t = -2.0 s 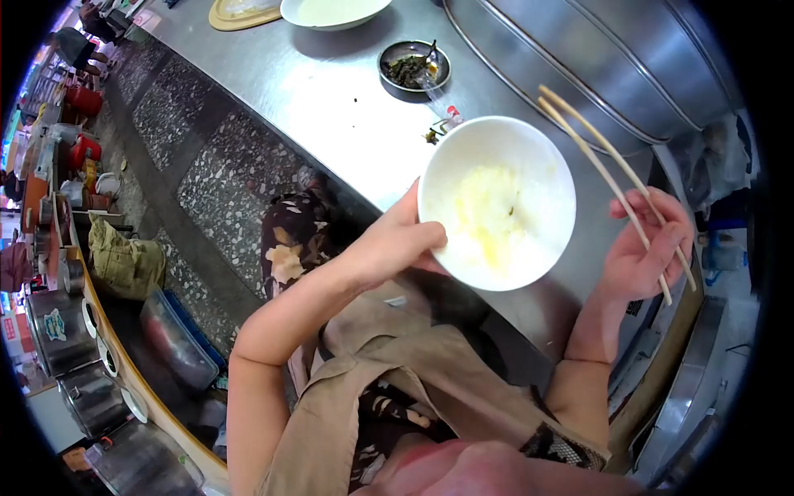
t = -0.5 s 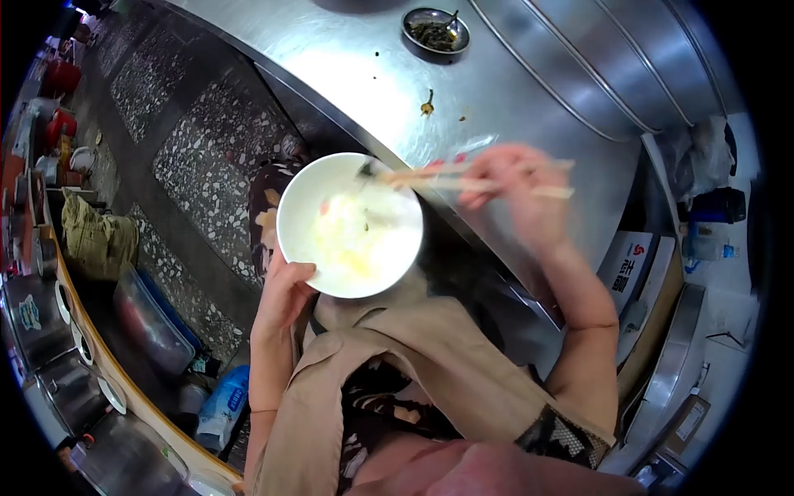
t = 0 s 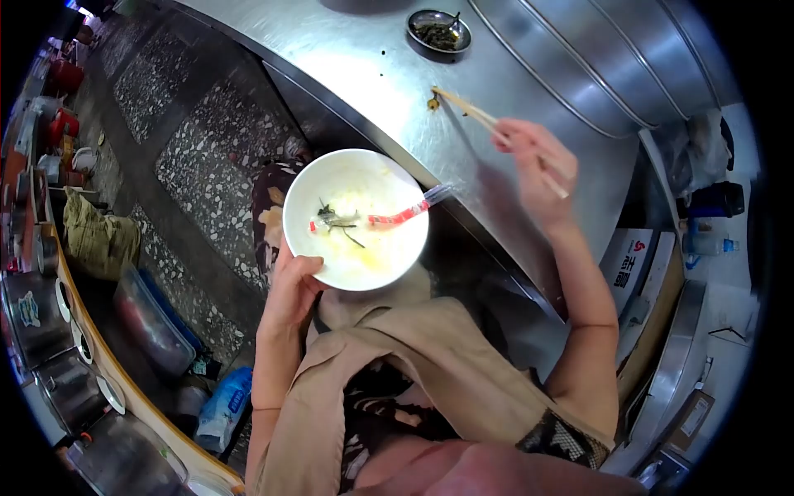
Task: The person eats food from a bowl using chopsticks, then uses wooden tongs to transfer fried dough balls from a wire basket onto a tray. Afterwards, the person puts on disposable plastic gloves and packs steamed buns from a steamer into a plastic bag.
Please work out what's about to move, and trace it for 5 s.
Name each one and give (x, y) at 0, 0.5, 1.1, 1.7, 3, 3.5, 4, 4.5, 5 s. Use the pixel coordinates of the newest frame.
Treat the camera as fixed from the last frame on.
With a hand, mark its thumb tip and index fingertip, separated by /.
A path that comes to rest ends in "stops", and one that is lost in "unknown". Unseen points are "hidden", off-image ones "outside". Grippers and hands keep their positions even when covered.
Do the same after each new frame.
white bowl: (356, 219) (350, 233) (513, 134) (511, 138) (515, 130) (523, 172) (500, 146) (494, 116) (389, 457)
pair of wooden chopsticks: (499, 134) (527, 178) (590, 184) (519, 158) (550, 151) (543, 165) (521, 179) (490, 176) (344, 470)
clear and red plastic wrapper: (407, 212) (404, 227) (552, 150) hidden (557, 134) (561, 128) (544, 141) (535, 150) (416, 483)
clump of dark vegetable scraps: (333, 217) (324, 229) (483, 130) (482, 132) (485, 125) (493, 160) (475, 140) (403, 392) outside
small green vegetable stem: (433, 100) (355, 260) (511, 166) hidden (512, 161) (512, 165) hidden hidden hidden
left hand: (317, 261)/(311, 214) (307, 277)/(299, 215) (490, 159)/(471, 118) (261, 254)/(245, 220) (284, 218)/(280, 190) (305, 43)/(324, 38) (403, 12)/(408, 9) (432, 95)/(460, 112) (302, 433)/(371, 426)
right hand: (528, 135)/(514, 125) (567, 186)/(542, 175) (614, 205)/(602, 186) (526, 194)/(521, 165) (585, 166)/(572, 154) (575, 153)/(558, 154) (557, 178)/(541, 180) (520, 188)/(507, 193) (360, 491)/(375, 480)

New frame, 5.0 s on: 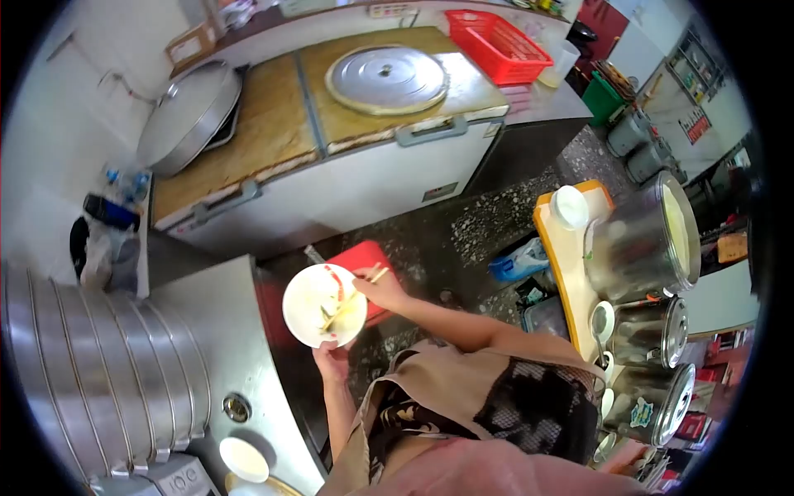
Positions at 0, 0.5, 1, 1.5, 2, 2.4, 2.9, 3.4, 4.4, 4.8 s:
white bowl: (324, 306) (518, 133) (556, 70) (588, 61) (615, 64) (624, 67) (612, 49) (588, 23) outside outside
pair of wooden chopsticks: (354, 298) (569, 134) (587, 75) (613, 74) (634, 74) (639, 74) (630, 59) (602, 31) outside outside
clear and red plastic wrapper: (330, 273) (536, 129) (573, 79) (602, 66) (624, 70) (627, 72) (618, 54) (596, 27) outside outside
clump of dark vegetable scraps: (420, 224) (515, 141) (551, 69) (583, 59) (612, 64) (622, 68) (613, 52) (590, 25) outside outside
small green vegetable stem: hidden (528, 147) (558, 79) (591, 66) (619, 70) hidden hidden hidden hidden hidden
left hand: (333, 343)/(325, 319) (509, 146)/(508, 143) (541, 61)/(543, 67) (578, 54)/(577, 59) (611, 62)/(608, 64) (624, 72)/(617, 66) (615, 54)/(608, 50) (592, 28)/(585, 25) outside outside
right hand: (355, 282)/(351, 277) (577, 129)/(572, 132) (599, 72)/(593, 72) (623, 72)/(619, 73) (639, 73)/(636, 74) (642, 74)/(639, 74) (632, 58)/(629, 58) (604, 31)/(602, 32) outside outside

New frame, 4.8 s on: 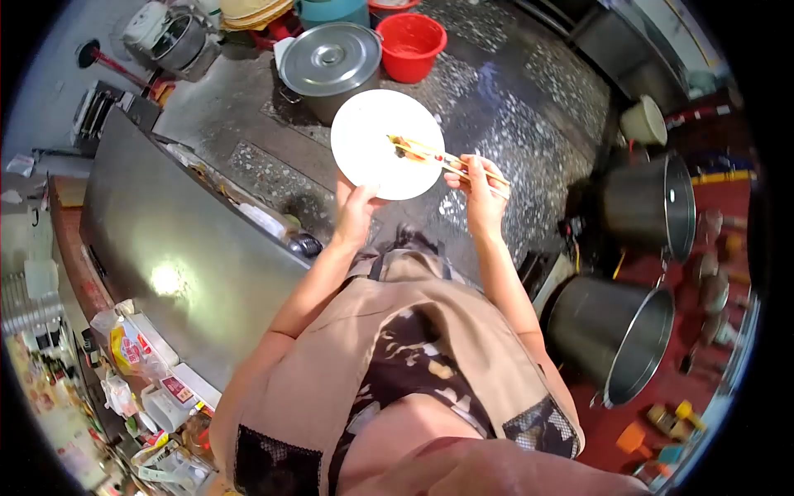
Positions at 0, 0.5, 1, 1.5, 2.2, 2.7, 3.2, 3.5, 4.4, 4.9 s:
white bowl: (387, 144) outside outside outside outside outside outside outside outside hidden
pair of wooden chopsticks: (447, 161) outside outside outside hidden hidden hidden hidden hidden hidden
clear and red plastic wrapper: (428, 155) outside outside hidden hidden hidden hidden hidden hidden hidden
clump of dark vegetable scraps: (402, 149) outside outside hidden hidden hidden hidden hidden hidden hidden
left hand: (372, 183)/(363, 153) outside outside outside outside outside outside outside outside (615, 32)/(612, 37)
right hand: (476, 160)/(464, 159) outside outside outside outside outside outside outside outside (620, 28)/(615, 30)

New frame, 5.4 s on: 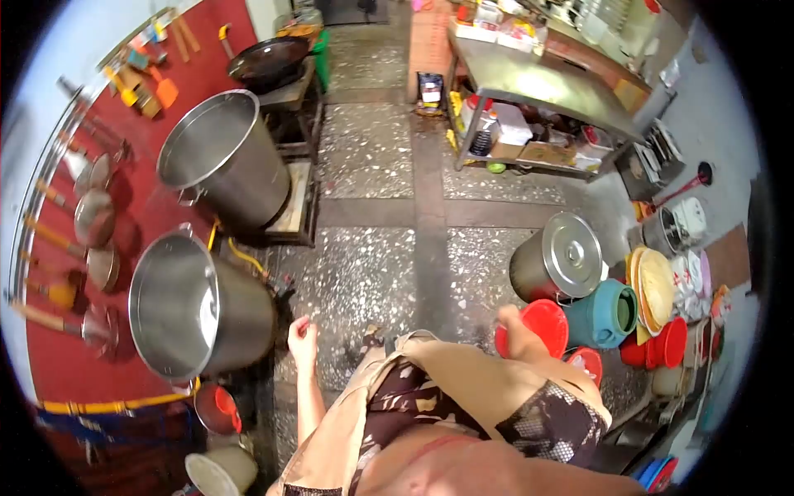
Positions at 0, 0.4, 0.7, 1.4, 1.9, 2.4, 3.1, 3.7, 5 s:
wooden tongs: hidden hidden (286, 30) (286, 30) (286, 30) (286, 30) (282, 30) outside outside
left hand: (314, 327)/(306, 318) (365, 139)/(362, 132) (333, 103)/(330, 103) (371, 13)/(371, 11) outside outside (284, 33)/(282, 34) (324, 15)/(329, 16) (310, 33)/(312, 34)
right hand: (498, 318)/(501, 319) (478, 304)/(481, 311) (416, 127)/(422, 135) (407, 26)/(407, 27) outside outside/(406, 3) (348, 7)/(349, 8) outside outside

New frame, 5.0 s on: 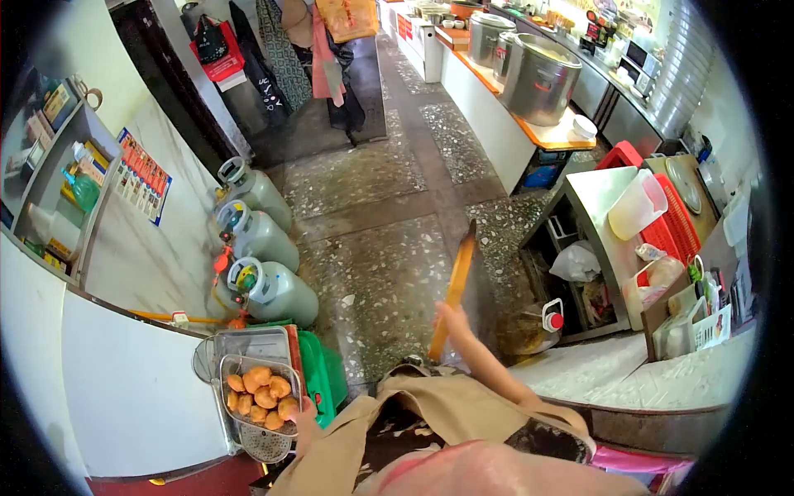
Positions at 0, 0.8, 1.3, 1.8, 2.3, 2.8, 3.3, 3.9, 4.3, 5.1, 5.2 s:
wooden tongs: (454, 290) (448, 240) (456, 123) (507, 112) (454, 37) (436, 23) outside (387, 0) outside outside outside
wire basket of fried dough balls: (261, 396) (266, 392) (328, 219) (410, 76) (418, 37) (390, 20) (371, 12) (355, 7) (347, 4) (322, 6) (319, 5)
fried dough ball: (236, 382) (234, 371) (308, 192) (412, 58) (423, 26) (393, 11) (372, 6) (357, 2) outside (322, 3) (319, 2)
left hand: (292, 401)/(294, 396) (313, 396)/(311, 396) (365, 248)/(363, 245) (410, 91)/(412, 92) (412, 40)/(415, 44) (387, 23)/(388, 26) (369, 11)/(370, 14) (352, 7)/(353, 9) (347, 3)/(347, 5) (323, 5)/(324, 7) (321, 4)/(321, 6)
right hand: (437, 303)/(441, 307) (440, 249)/(443, 255) (452, 119)/(453, 126) (497, 111)/(503, 116) (448, 36)/(452, 38) (430, 23)/(436, 23) outside (382, 1)/(385, 1) outside outside outside

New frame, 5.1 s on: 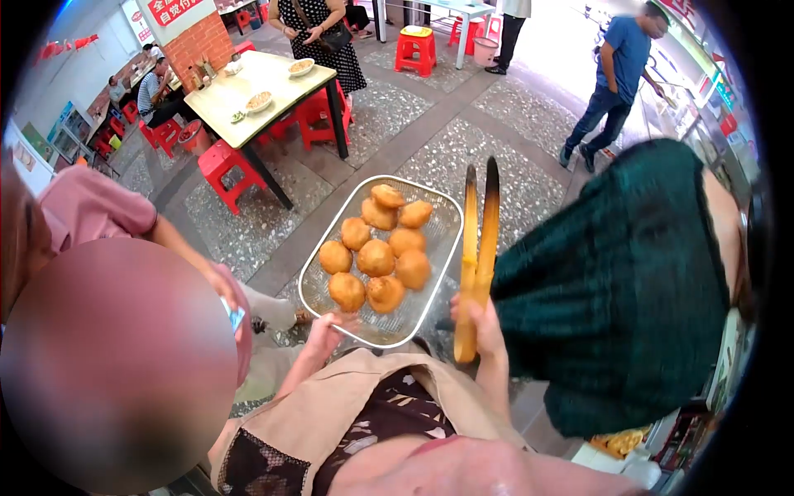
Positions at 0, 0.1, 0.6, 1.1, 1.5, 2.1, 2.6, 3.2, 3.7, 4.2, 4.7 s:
wooden tongs: (478, 258) (472, 205) (523, 115) (614, 154) (638, 200) (658, 240) (677, 242) (680, 242) (679, 242) (686, 257) (675, 221)
wire basket of fried dough balls: (381, 260) (383, 228) (456, 121) (568, 143) (611, 184) (642, 227) (660, 221) (665, 212) (665, 211) (663, 206) (661, 206)
fried dough ball: (416, 213) (416, 183) (489, 111) (597, 162) (632, 212) (656, 252) (672, 237) (676, 225) (679, 221) (688, 237) (690, 220)
left hand: (337, 321)/(350, 309) (344, 287)/(356, 277) (412, 134)/(418, 136) (532, 121)/(536, 130) (587, 150)/(587, 163) (623, 193)/(622, 198) (648, 199)/(644, 202) (656, 194)/(652, 196) (655, 192)/(652, 195) (653, 188)/(650, 192) (649, 186)/(647, 192)
right hand: (466, 303)/(465, 289) (467, 245)/(461, 236) (511, 126)/(515, 124) (597, 146)/(603, 157) (624, 185)/(631, 203) (650, 237)/(659, 254) (675, 252)/(684, 261) (682, 245)/(685, 256) (682, 244)/(679, 254) (686, 257)/(687, 269) (676, 229)/(683, 235)

